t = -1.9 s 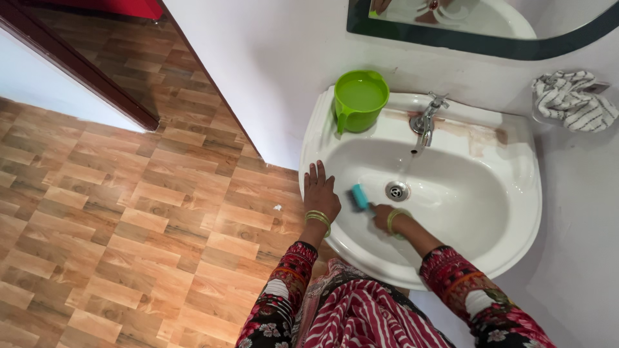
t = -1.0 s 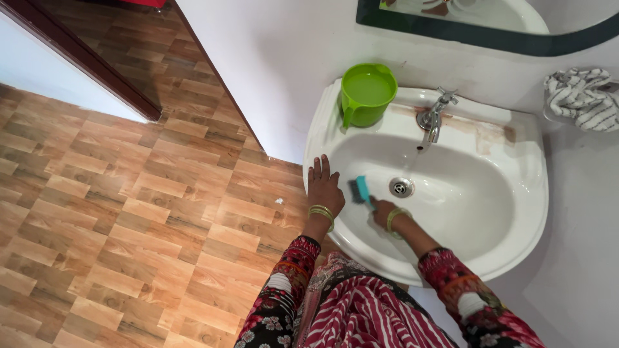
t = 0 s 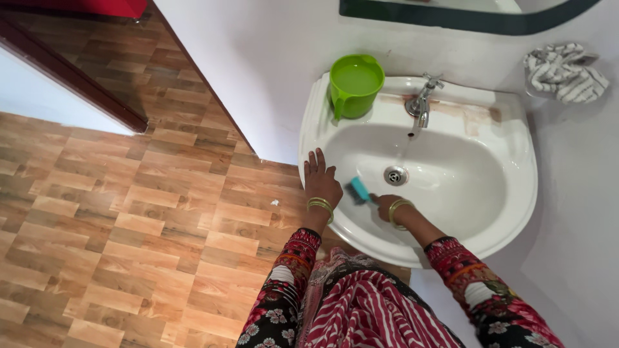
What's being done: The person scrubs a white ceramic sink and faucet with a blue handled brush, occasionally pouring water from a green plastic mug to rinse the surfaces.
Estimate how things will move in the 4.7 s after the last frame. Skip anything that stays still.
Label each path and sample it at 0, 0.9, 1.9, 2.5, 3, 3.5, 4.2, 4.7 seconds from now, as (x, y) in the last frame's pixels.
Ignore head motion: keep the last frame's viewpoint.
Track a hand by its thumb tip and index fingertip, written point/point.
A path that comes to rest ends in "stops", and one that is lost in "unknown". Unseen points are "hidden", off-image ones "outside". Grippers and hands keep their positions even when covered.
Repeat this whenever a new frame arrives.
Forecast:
blue handled scrub brush: (374, 199) (408, 212) (442, 206) (410, 214) (422, 210) (432, 210) (427, 211) (443, 208)
left hand: (333, 181)/(333, 169) (362, 197)/(355, 191) stops
right hand: (389, 211)/(376, 195) (400, 219)/(400, 215) (427, 215)/(429, 208) (402, 219)/(403, 216) (408, 217)/(409, 212) (417, 216)/(418, 212) (414, 217)/(416, 214) (424, 214)/(427, 212)

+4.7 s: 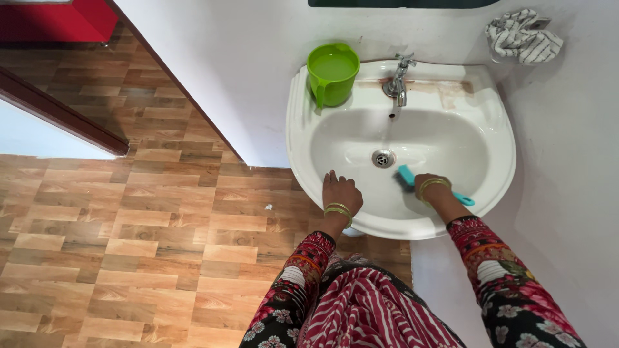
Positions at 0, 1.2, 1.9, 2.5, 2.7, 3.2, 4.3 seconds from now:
blue handled scrub brush: (432, 188) (424, 189) (412, 188) (422, 194) (410, 197) (408, 194) (416, 191)
right hand: (416, 196)/(418, 193) (412, 195)/(411, 192) (426, 203)/(414, 182) (424, 205)/(422, 193) (419, 209)/(413, 201) (420, 202)/(413, 197) (420, 198)/(415, 195)

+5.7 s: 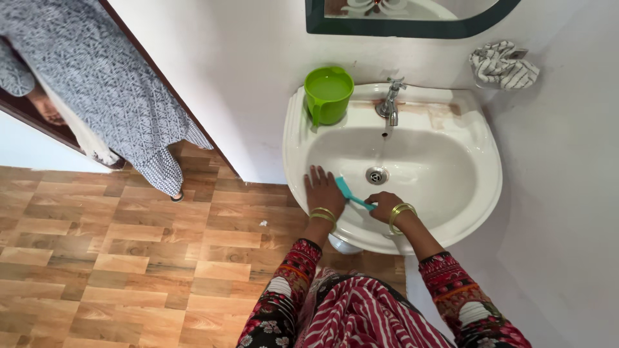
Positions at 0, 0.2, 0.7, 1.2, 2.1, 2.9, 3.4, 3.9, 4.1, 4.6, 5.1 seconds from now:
blue handled scrub brush: (364, 203) (369, 201) (372, 190) (362, 189) (360, 184) (353, 185) (362, 186) (357, 187) (352, 183) (361, 190) (351, 186)
left hand: (339, 190)/(327, 171) (330, 189)/(315, 168) stops
right hand: (378, 212)/(370, 203) (377, 208)/(372, 201) (377, 202)/(372, 192) (364, 199)/(363, 189) (360, 191)/(360, 182) (358, 192)/(358, 184) (357, 190)/(359, 182) (357, 192)/(357, 183) stops

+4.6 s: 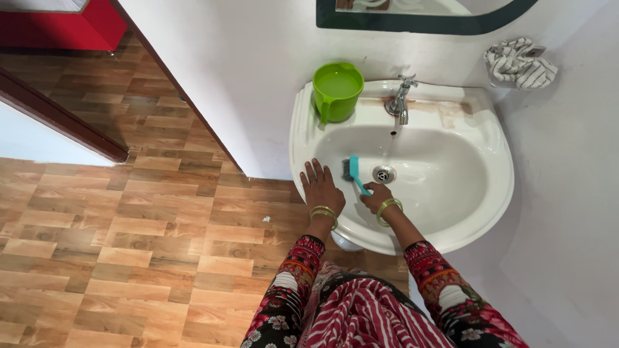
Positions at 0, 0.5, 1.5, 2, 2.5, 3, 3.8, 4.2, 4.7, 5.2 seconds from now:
right hand: (358, 196)/(361, 186) (358, 195)/(357, 187) (361, 198)/(361, 188) (359, 196)/(357, 188) (361, 199)/(362, 189) (362, 200)/(362, 190) (360, 202)/(358, 192) (363, 204)/(362, 194) stops

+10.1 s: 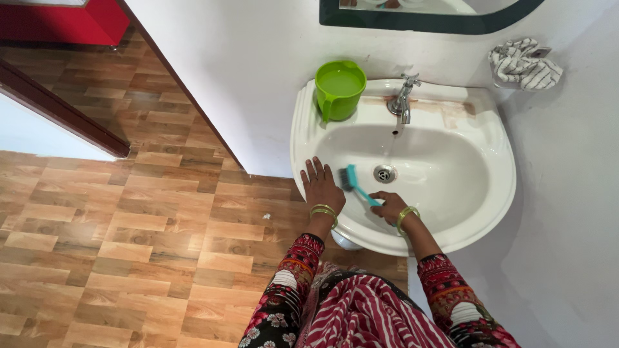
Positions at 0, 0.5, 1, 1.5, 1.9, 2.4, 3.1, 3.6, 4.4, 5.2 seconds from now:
blue handled scrub brush: (368, 199) (359, 194) (366, 193) (356, 183) (360, 189) (356, 183) (356, 184) (362, 190) (355, 179) (357, 183)
right hand: (370, 210)/(368, 198) (366, 207)/(361, 195) (366, 202)/(365, 191) (361, 192)/(358, 184) stops

